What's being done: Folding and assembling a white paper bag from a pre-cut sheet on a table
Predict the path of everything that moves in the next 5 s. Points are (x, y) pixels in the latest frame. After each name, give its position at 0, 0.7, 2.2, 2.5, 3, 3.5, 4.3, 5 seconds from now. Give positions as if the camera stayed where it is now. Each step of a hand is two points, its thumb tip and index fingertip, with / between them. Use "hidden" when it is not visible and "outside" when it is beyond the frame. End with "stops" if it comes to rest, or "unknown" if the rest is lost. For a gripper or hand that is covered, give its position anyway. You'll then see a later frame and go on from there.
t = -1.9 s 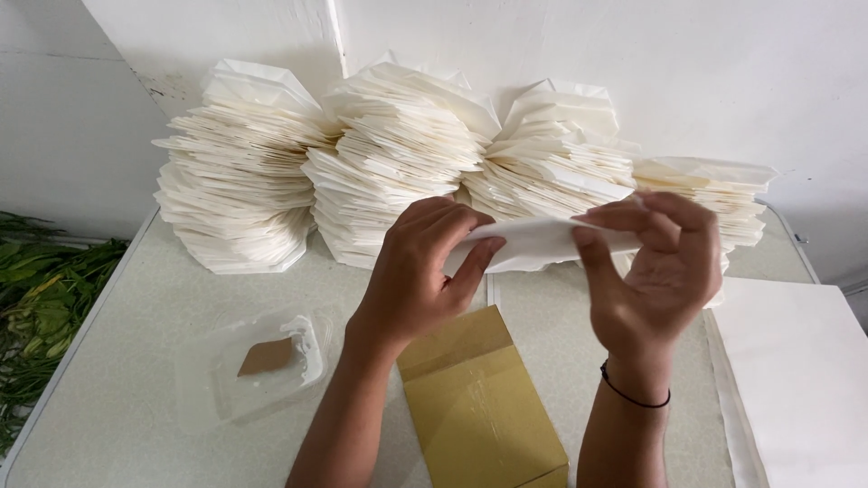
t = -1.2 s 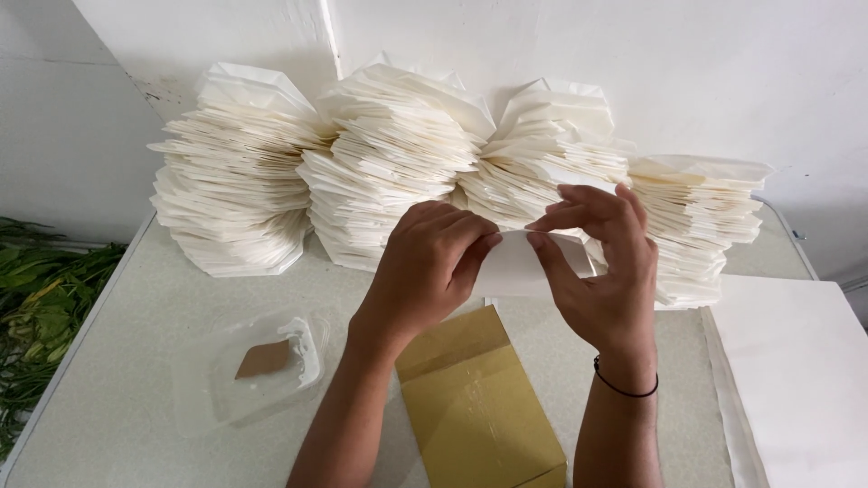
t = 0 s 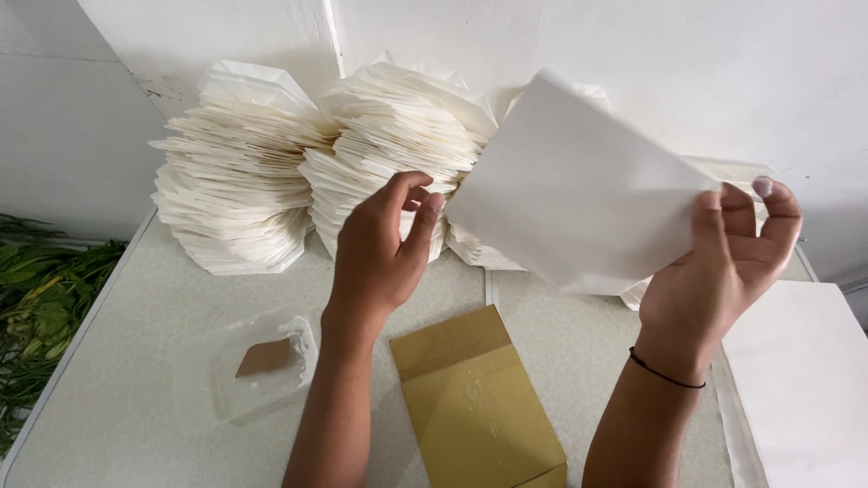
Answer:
white paper bag: (576, 186) (536, 208) (488, 258) (486, 254) (500, 265) (512, 254) (499, 261) (506, 261)
left hand: (437, 199)/(431, 188) (485, 215)/(470, 224) (458, 225)/(463, 225) (455, 224)/(458, 224) (482, 231)/(485, 233) (470, 227)/(471, 222) (478, 229)/(484, 233) (486, 231)/(493, 234)
right hand: (705, 197)/(753, 193) (656, 201)/(735, 182) (501, 230)/(505, 196) (509, 230)/(511, 197) (502, 231)/(500, 196) (534, 219)/(538, 188) (499, 228)/(500, 199) (504, 234)/(506, 201)

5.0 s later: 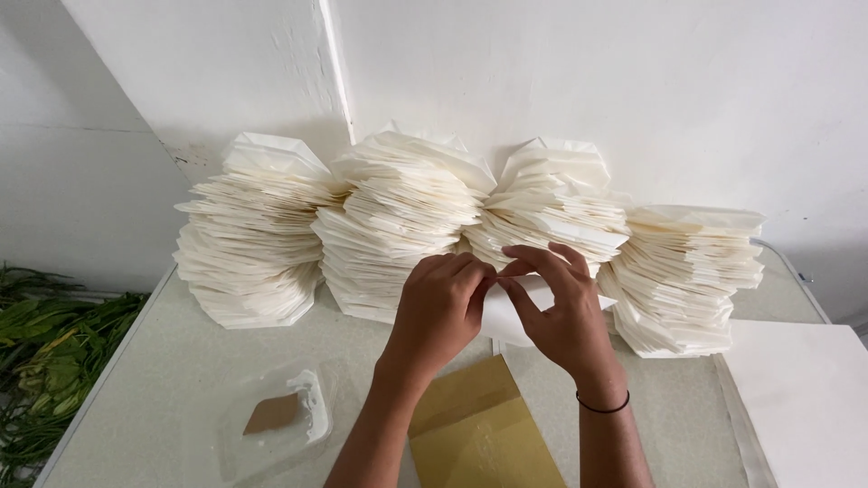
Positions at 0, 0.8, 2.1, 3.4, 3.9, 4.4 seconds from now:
white paper bag: (507, 308) (508, 298) (507, 296) (518, 293) (536, 285) (519, 287)
left hand: (487, 279)/(493, 281) (462, 270)/(466, 269) (492, 273)/(499, 279) (450, 260)/(457, 265) (437, 258)/(445, 258) (483, 280)/(470, 227)
right hand: (504, 281)/(504, 250) (530, 264)/(552, 227) (507, 274)/(516, 248) (577, 259)/(620, 229) (618, 250)/(669, 233) (563, 256)/(593, 236)

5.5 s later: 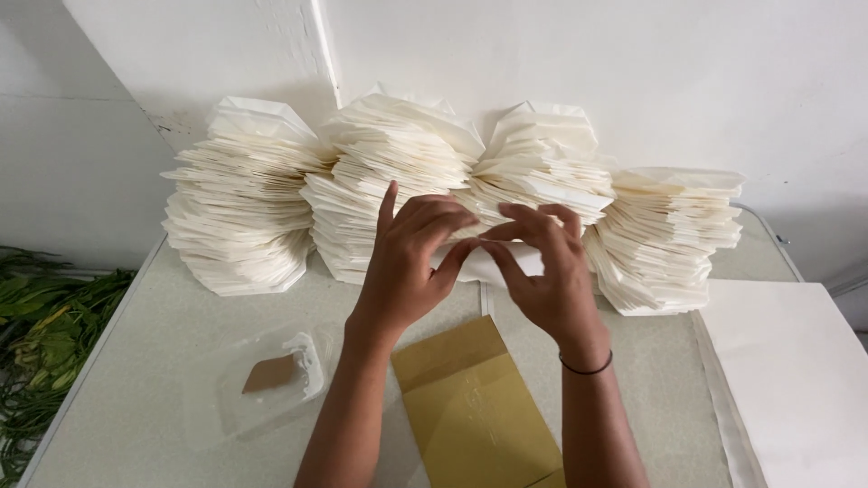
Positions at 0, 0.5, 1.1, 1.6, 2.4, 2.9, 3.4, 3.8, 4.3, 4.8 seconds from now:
white paper bag: (483, 266) (464, 253) (467, 258) (456, 239) (484, 265) (479, 273) (441, 225) (480, 268) (467, 262) (462, 259)
left hand: (477, 241)/(476, 226) (425, 211)/(427, 215) (456, 236)/(451, 230) (399, 198)/(405, 204) (438, 231)/(442, 232) (450, 231)/(454, 237) (358, 191)/(366, 199) (464, 245)/(458, 207) (419, 216)/(417, 217) (404, 210)/(403, 213)
right hand: (485, 243)/(502, 202) (495, 232)/(520, 196) (484, 235)/(489, 206) (525, 227)/(547, 195) (537, 223)/(562, 193) (511, 238)/(534, 198) (521, 244)/(562, 180) (495, 245)/(531, 187) (526, 236)/(559, 184) (503, 277)/(527, 195)

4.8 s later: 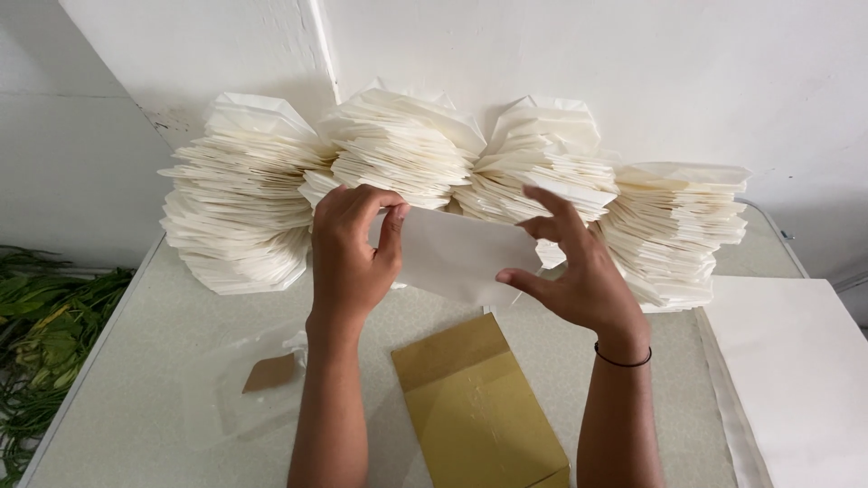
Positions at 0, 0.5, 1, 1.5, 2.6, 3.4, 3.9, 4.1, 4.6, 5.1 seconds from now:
white paper bag: (464, 255) (485, 266) (478, 254) (480, 262) (498, 179) (437, 118) (429, 123) (451, 128) (488, 143) (443, 153)
left hand: (404, 205)/(403, 209) (475, 254)/(469, 239) (457, 230)/(457, 232) (465, 240)/(466, 241) (456, 204)/(393, 149) (427, 225)/(468, 210) (426, 225)/(460, 193) (462, 225)/(485, 189) (494, 256)/(528, 224) (423, 248)/(446, 197)
right hand: (505, 273)/(529, 189) (498, 258)/(517, 194) (505, 257)/(516, 188) (497, 257)/(509, 194) (537, 221)/(587, 242) (457, 299)/(479, 210) (448, 307)/(477, 201) (459, 309)/(493, 192) (491, 295)/(532, 173) (446, 329)/(470, 197)

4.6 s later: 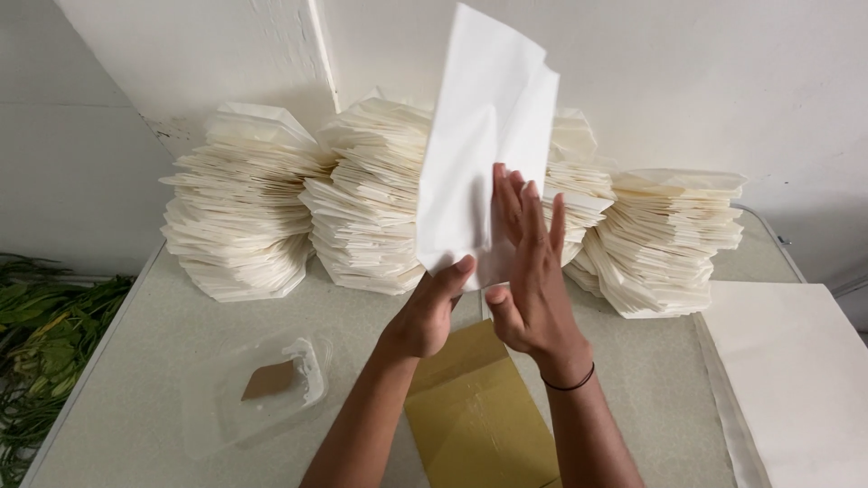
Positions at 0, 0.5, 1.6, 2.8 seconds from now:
white paper bag: (483, 152) (439, 162) (447, 133) (498, 109)
left hand: (490, 262)/(523, 231) (420, 255)/(443, 204) (399, 235)/(388, 189) (470, 241)/(448, 227)
right hand: (486, 301)/(526, 181) (442, 335)/(465, 205) (489, 243)/(537, 192) (498, 238)/(557, 189)

